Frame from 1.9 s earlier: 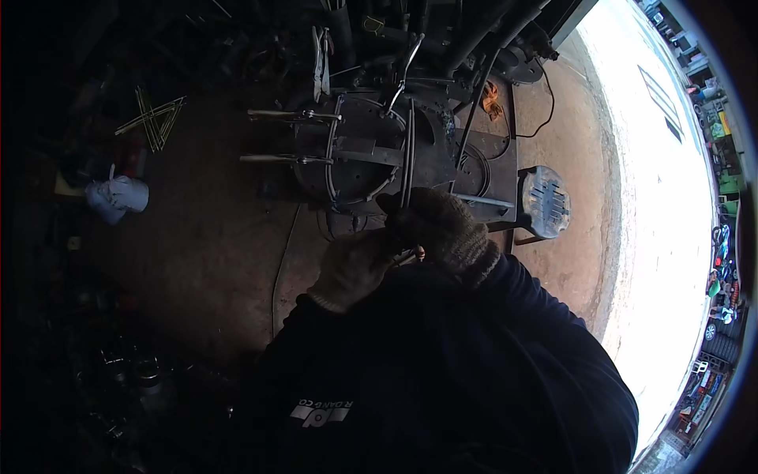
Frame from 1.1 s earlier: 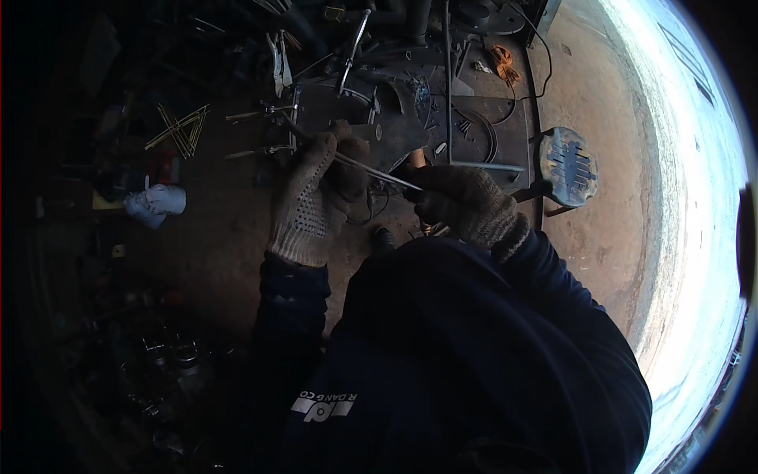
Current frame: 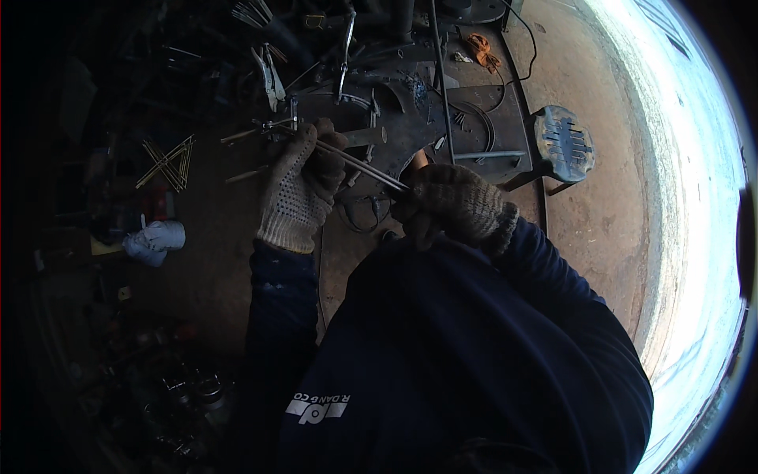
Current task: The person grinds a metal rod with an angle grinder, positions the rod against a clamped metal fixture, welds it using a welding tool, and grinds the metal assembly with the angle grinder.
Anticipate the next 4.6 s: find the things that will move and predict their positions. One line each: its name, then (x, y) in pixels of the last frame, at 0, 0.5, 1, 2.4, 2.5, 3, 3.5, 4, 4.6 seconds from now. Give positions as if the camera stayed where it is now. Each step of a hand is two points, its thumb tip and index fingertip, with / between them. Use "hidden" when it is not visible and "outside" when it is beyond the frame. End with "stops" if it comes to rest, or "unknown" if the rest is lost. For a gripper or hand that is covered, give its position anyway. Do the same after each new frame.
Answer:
curved metal rod: (352, 160) (351, 154) (355, 141) (348, 152) (347, 153) (348, 166) (367, 137) (361, 143) (364, 144)
curved metal rod: (349, 164) (349, 158) (353, 146) (347, 155) (346, 156) (346, 169) (364, 140) (361, 146) (363, 147)
left hand: (299, 127)/(325, 128) (310, 127)/(335, 126) (363, 155)/(357, 125) (359, 171)/(356, 141) (357, 169)/(355, 141) (330, 154)/(338, 129) (382, 162)/(382, 132) (351, 135)/(366, 122) (350, 135)/(364, 123)
right hand: (418, 187)/(399, 200) (412, 198)/(405, 197) (413, 193)/(408, 196) (413, 213)/(407, 216) (410, 211)/(405, 215) (451, 180)/(395, 205) (420, 208)/(413, 209) (414, 207)/(408, 207) (413, 209)/(410, 206)

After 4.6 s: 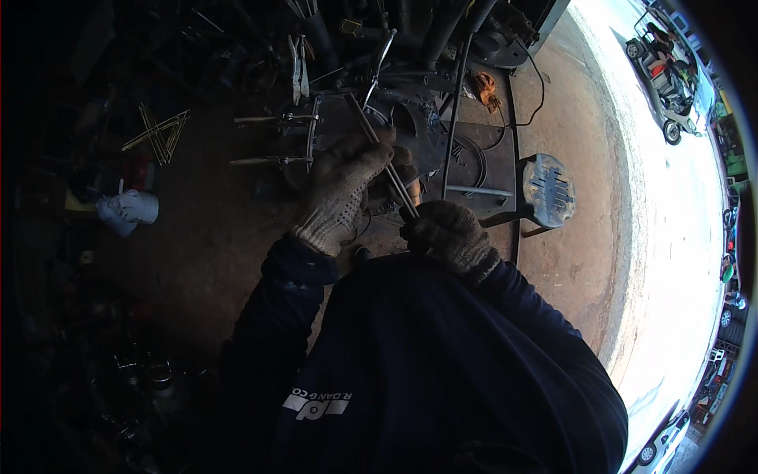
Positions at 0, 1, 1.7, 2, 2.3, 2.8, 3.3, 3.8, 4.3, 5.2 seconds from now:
curved metal rod: (386, 158) (384, 170) (397, 173) (400, 175) (435, 144) (426, 141) (426, 145) (402, 169) (363, 241) (443, 227)
curved metal rod: (383, 160) (382, 173) (394, 175) (396, 178) (349, 191) (286, 203) (293, 212) (285, 210) stops
left hand: (382, 146)/(393, 137) (360, 143)/(373, 135) (402, 167)/(406, 168) (398, 172)/(399, 174) (351, 185)/(354, 185) (273, 175)/(267, 178) (285, 169)/(281, 165) (252, 197)/(250, 190) (344, 244)/(350, 227) (367, 245)/(364, 216)
right hand: (415, 227)/(411, 224) (484, 181)/(414, 207) (425, 225)/(423, 226) (435, 221)/(429, 217) (457, 195)/(446, 194) (445, 182)/(440, 186) (446, 190)/(444, 190) (440, 203)/(437, 196) (410, 224)/(410, 215) (444, 219)/(434, 221)

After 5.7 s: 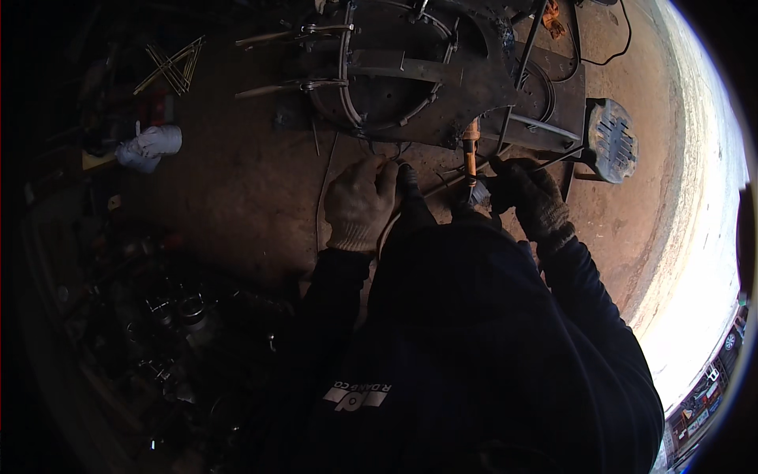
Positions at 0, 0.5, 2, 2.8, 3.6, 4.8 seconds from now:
curved metal rod: (512, 177) (510, 173) (417, 83) (417, 81) (418, 138) (424, 149)
left hand: (395, 167)/(383, 162) (349, 135)/(349, 140) (385, 135)/(380, 124) (364, 137)/(363, 123) (378, 121)/(394, 116) (451, 153)/(453, 158)
right hand: (512, 168)/(500, 166) (503, 166)/(489, 164) (399, 92)/(396, 98) (399, 96)/(393, 90) (419, 174)/(419, 143) (470, 201)/(478, 194)

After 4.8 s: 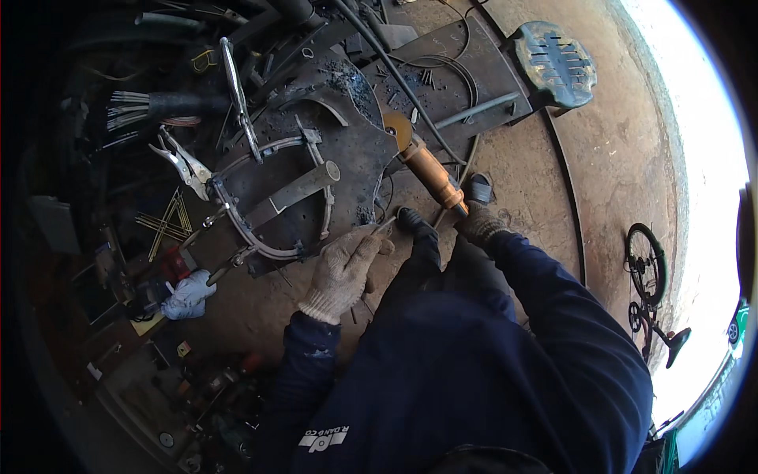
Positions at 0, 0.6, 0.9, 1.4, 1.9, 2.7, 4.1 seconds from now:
orange angle grinder: (431, 173) (515, 125) (455, 132) (474, 126) (485, 132) (472, 125) (535, 109)
left hand: (373, 237)/(383, 232) (507, 214)/(494, 161) (476, 179)/(460, 128) (483, 183)/(479, 134) (515, 191)/(506, 145) (504, 198)/(486, 129) (508, 190)/(514, 155)
right hand: (456, 225)/(462, 211) (512, 227)/(529, 203) (493, 267)/(498, 205) (491, 270)/(479, 222) (537, 265)/(518, 167) (488, 256)/(486, 197) (500, 181)/(532, 79)

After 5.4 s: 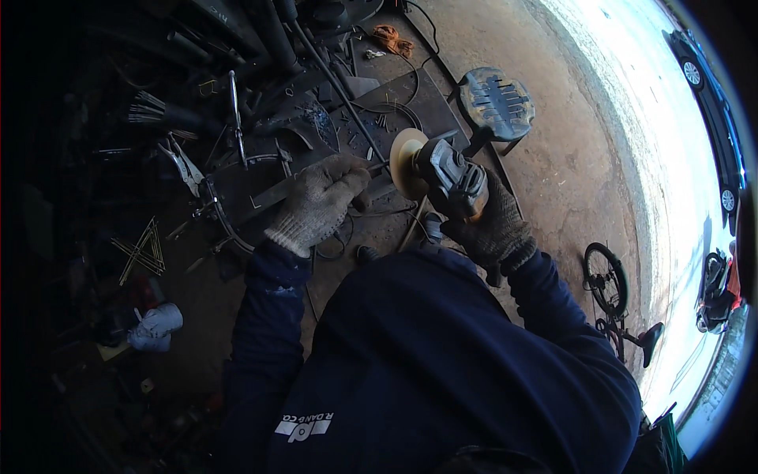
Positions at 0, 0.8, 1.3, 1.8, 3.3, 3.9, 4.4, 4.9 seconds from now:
curved metal rod: (332, 182) (336, 187) (339, 199) (345, 196) (338, 191) stops
right hand: (440, 223)/(457, 170) (440, 232)/(458, 177) (448, 241)/(458, 185) (446, 239)/(457, 181) (444, 233)/(456, 184) (442, 234)/(462, 180) stops

